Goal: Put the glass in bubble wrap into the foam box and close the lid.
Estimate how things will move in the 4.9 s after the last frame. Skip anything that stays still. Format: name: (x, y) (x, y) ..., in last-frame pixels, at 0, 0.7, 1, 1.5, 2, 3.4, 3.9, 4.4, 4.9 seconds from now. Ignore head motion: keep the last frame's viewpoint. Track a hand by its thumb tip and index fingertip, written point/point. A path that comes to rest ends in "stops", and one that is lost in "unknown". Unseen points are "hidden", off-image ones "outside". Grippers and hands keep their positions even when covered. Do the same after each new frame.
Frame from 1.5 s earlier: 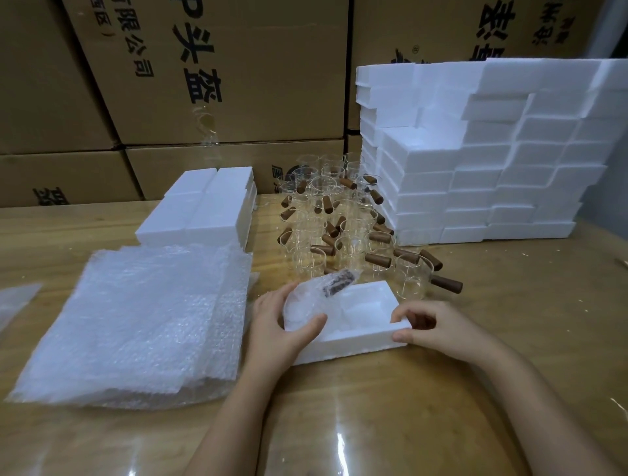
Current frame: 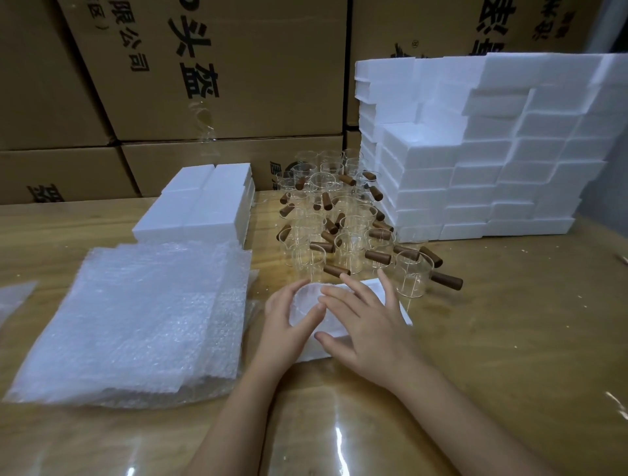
bubble-wrapped glass: (312, 304) (310, 305) (311, 308) (326, 304) (326, 304) hidden hidden hidden hidden
white foam box base: (345, 322) (345, 322) (345, 322) (345, 322) (345, 322) (343, 336) (345, 339) stops
white foam lid: (419, 143) (419, 143) (419, 143) (419, 143) (411, 143) (348, 291) stops
left hand: (324, 305)/(315, 279) (304, 300)/(312, 279) (300, 297)/(312, 281) (300, 293)/(310, 276) (289, 285)/(304, 271) (282, 282)/(303, 287) (289, 291)/(288, 273) (287, 288)/(289, 275) (284, 288)/(289, 276)
right hand: (318, 327)/(322, 301) (300, 314)/(312, 313) (296, 321)/(305, 306) (337, 216)/(335, 220) (427, 174)/(422, 133) (395, 272)/(382, 273) (394, 266)/(391, 261) (391, 266)/(389, 263) (392, 265)/(387, 265)

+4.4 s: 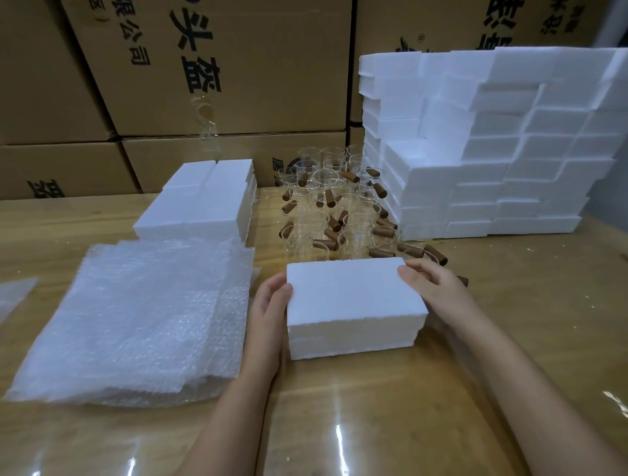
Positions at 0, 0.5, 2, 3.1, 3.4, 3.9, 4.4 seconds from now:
white foam box base: (353, 343) (353, 344) (356, 343) (374, 322) (388, 319) (377, 327) (227, 198)
white foam lid: (354, 293) (354, 294) (354, 293) (370, 274) (384, 266) (370, 270) (206, 168)
left hand: (290, 286)/(293, 273) (287, 286)/(293, 274) (294, 284)/(308, 306) (316, 273)/(297, 254) (307, 309)/(357, 269) (299, 308)/(332, 268) (183, 250)/(180, 181)
right hand: (397, 265)/(394, 262) (397, 264)/(392, 263) (396, 263)/(407, 288) (417, 267)/(399, 267) (431, 262)/(411, 263) (426, 249)/(392, 255) (383, 289)/(370, 294)

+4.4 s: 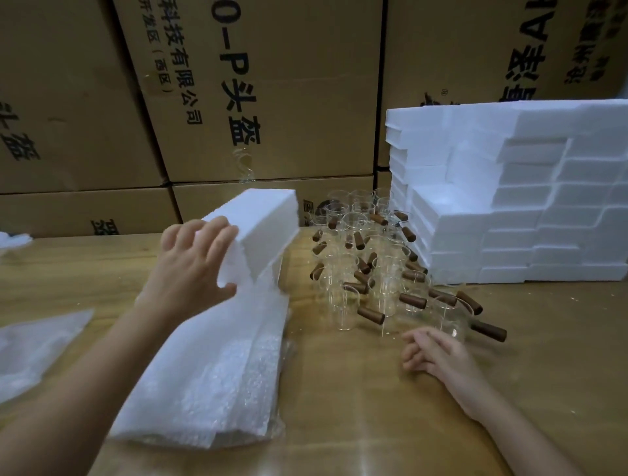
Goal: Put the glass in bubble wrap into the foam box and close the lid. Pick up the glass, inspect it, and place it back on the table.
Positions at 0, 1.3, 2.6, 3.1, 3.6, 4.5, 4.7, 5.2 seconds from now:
white foam box base: (268, 247) hidden hidden hidden (225, 215) stops
white foam lid: (250, 218) hidden hidden hidden (222, 191) stops

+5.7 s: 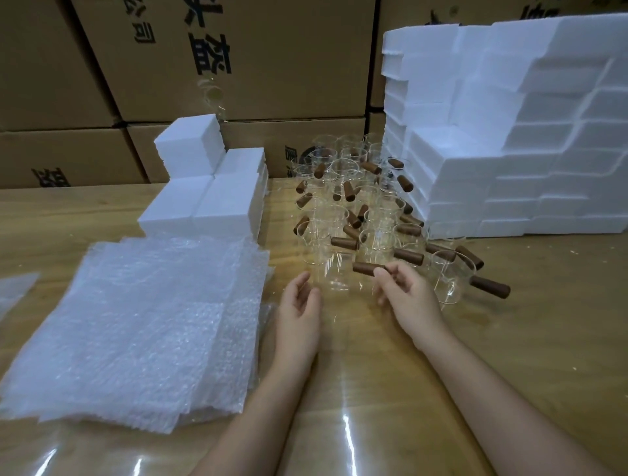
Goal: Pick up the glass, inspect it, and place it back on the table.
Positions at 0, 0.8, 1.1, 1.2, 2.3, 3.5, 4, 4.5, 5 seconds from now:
left hand: (316, 286)/(311, 268) (334, 288)/(312, 272) (334, 286)/(313, 275) (333, 285)/(314, 274) (341, 289)/(324, 276) (341, 290)/(322, 274) (322, 279)/(320, 267) (339, 288)/(318, 258) (323, 274)/(325, 270)
right hand: (374, 271)/(372, 280) (351, 282)/(344, 267) (353, 280)/(346, 267) (353, 278)/(346, 267) (359, 275)/(358, 264) (353, 280)/(349, 271) (362, 273)/(348, 264) (357, 279)/(355, 255) (371, 264)/(374, 242)

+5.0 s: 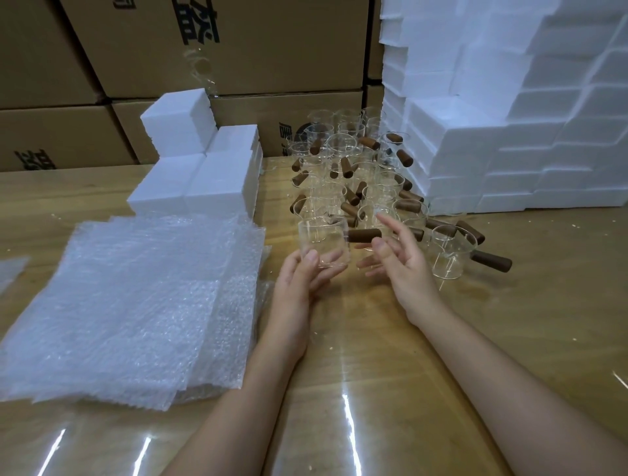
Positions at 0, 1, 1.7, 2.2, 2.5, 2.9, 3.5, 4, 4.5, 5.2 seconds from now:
glass cup with wooden handle: (325, 243) (323, 264) (319, 260) (319, 261) (321, 262) (331, 267) (320, 259) (331, 264) (329, 269) (337, 255)
left hand: (321, 250)/(323, 246) (301, 245)/(314, 234) (291, 249)/(323, 250) (284, 253)/(325, 248) (292, 253)/(328, 244) (304, 253)/(327, 244) (288, 250)/(316, 243) (306, 253)/(328, 247) (302, 251)/(328, 246) (328, 252)/(320, 229)
right hand: (370, 240)/(374, 216) (345, 262)/(346, 287) (350, 260)/(338, 236) (330, 282)/(316, 252) (324, 284)/(311, 248) (328, 276)/(324, 230) (335, 268)/(329, 266) (335, 263)/(324, 269) (345, 254)/(328, 244) (351, 252)/(337, 256)

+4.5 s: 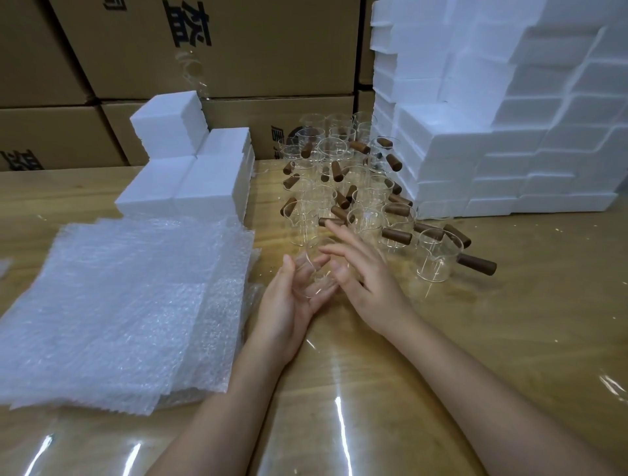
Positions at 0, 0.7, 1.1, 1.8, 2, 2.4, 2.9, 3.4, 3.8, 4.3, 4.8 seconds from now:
glass cup with wooden handle: (317, 272) (325, 258) (318, 266) (328, 260) (320, 266) (305, 272) (308, 278) (306, 275) (321, 277) (317, 262) (328, 272)
left hand: (291, 254)/(317, 249) (316, 255)/(309, 232) (322, 259)/(312, 233) (343, 275)/(317, 228) (341, 275)/(312, 239) (317, 259)/(299, 243) (285, 253)/(308, 249) (276, 250)/(310, 249) (303, 254)/(325, 265) (289, 248)/(312, 252) (340, 286)/(299, 251)
right hand: (332, 257)/(317, 247) (339, 255)/(326, 259) (344, 250)/(323, 275) (354, 239)/(333, 271) (344, 245)/(321, 281) (330, 259)/(315, 285) (317, 276)/(311, 253) (321, 272)/(323, 251) (354, 231)/(352, 259) (325, 264)/(327, 237) (346, 278)/(340, 270)

